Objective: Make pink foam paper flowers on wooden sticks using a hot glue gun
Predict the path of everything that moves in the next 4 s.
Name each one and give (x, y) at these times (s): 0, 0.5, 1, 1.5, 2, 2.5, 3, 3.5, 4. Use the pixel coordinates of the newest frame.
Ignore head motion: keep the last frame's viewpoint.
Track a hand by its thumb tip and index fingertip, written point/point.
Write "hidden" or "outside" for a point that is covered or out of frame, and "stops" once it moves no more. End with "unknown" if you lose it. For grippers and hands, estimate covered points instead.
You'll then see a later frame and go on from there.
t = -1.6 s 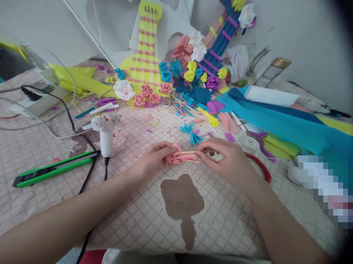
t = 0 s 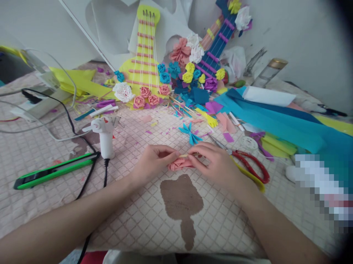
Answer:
left hand: (180, 154)/(181, 160) (180, 157)/(182, 161) (182, 159)/(184, 161) (181, 160)/(184, 163) (188, 165)/(186, 154) (185, 167)/(188, 160) (184, 167)/(187, 161) (183, 158)/(185, 164) (181, 158)/(183, 163)
right hand: (192, 156)/(189, 157) (189, 157)/(185, 159) (185, 158)/(181, 165) (185, 158)/(183, 164) (188, 155)/(186, 159) (187, 155)/(186, 158) (188, 158)/(188, 159) (186, 160)/(187, 162) (186, 158)/(184, 160)

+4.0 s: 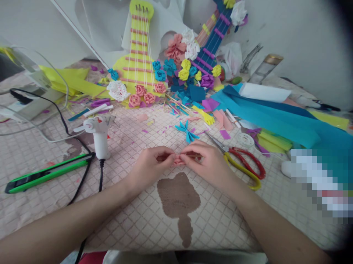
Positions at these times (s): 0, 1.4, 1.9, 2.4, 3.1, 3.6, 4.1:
pink foam paper flower: (178, 160) (176, 157) (177, 157) (179, 162) (178, 165) (177, 168) (176, 170)
right hand: (183, 157)/(181, 158) (185, 155)/(184, 154) (186, 154)/(183, 155) (184, 156)/(181, 159) (182, 158)/(178, 161) (181, 159)/(178, 165) (182, 159)/(180, 164)

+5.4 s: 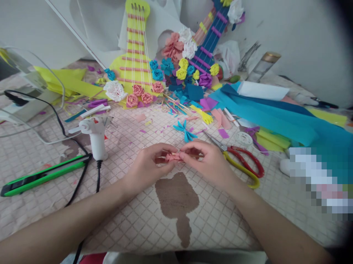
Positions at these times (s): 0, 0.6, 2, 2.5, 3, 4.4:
pink foam paper flower: (173, 157) (176, 157) (175, 168) stops
left hand: (179, 160)/(179, 155) (176, 158)/(179, 156) (174, 159)/(176, 165) stops
right hand: (183, 154)/(180, 153) (182, 154)/(180, 151) (181, 159)/(179, 164) (179, 159)/(177, 163) (179, 159)/(177, 164) (179, 160)/(177, 166)

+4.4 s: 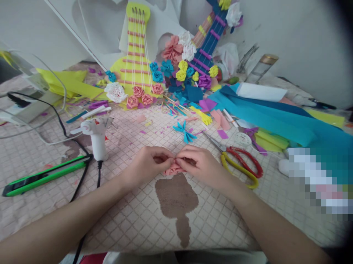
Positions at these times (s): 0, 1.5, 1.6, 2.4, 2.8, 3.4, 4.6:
pink foam paper flower: (174, 169) (185, 150) (186, 149) (182, 156) (180, 158) (180, 160) (177, 158)
white hot glue gun: (97, 135) (97, 132) (99, 132) (140, 206) (151, 194) (155, 193) (153, 194)
left hand: (172, 161)/(176, 165) (111, 141)/(102, 145) (112, 141)/(103, 149) (130, 203)/(138, 195) (131, 190)/(142, 184) (140, 188)/(146, 184) (130, 183)/(142, 181)
right hand: (179, 160)/(177, 167) (192, 144)/(187, 148) (193, 144)/(188, 148) (186, 150)/(183, 154) (182, 154)/(179, 157) (181, 154)/(178, 161) (183, 153)/(179, 160)

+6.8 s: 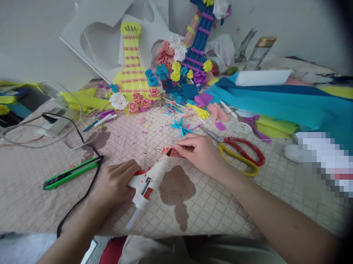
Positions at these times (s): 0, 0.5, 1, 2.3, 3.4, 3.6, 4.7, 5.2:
pink foam paper flower: (172, 152) (173, 152) (175, 148) (172, 152) (168, 153) (167, 153) (164, 150) (164, 151)
white hot glue gun: (149, 180) (147, 179) hidden (107, 144) stops
right hand: (177, 147)/(176, 155) (177, 146)/(176, 154) (179, 143)/(179, 150) (178, 145)/(174, 149) stops

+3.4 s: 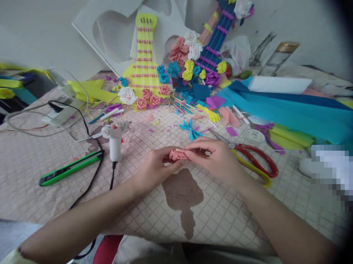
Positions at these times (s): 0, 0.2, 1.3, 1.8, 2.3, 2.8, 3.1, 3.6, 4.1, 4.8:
pink foam paper flower: (178, 155) (177, 155) (174, 152) (174, 152) (173, 151) (172, 145) (171, 145) (167, 140) (180, 158) (182, 148)
wooden stick: (181, 151) (181, 151) (181, 150) (181, 151) (181, 149) (182, 146) (182, 146) (190, 142) hidden hidden
left hand: (185, 161)/(186, 161) (184, 160)/(187, 159) (182, 158)/(179, 148) (181, 159)/(179, 148) (180, 158)/(178, 148) (180, 153)/(176, 145) (180, 152)/(178, 146) (173, 142)/(172, 144) (184, 162)/(179, 137) (186, 163)/(186, 155)
right hand: (188, 153)/(184, 153) (187, 153)/(184, 152) (188, 151)/(183, 150) (187, 154)/(184, 152) (188, 153)/(184, 149) (191, 150)/(189, 147) (189, 151)/(186, 150) (193, 149)/(191, 148) (185, 150)/(182, 159) (186, 147)/(185, 149)

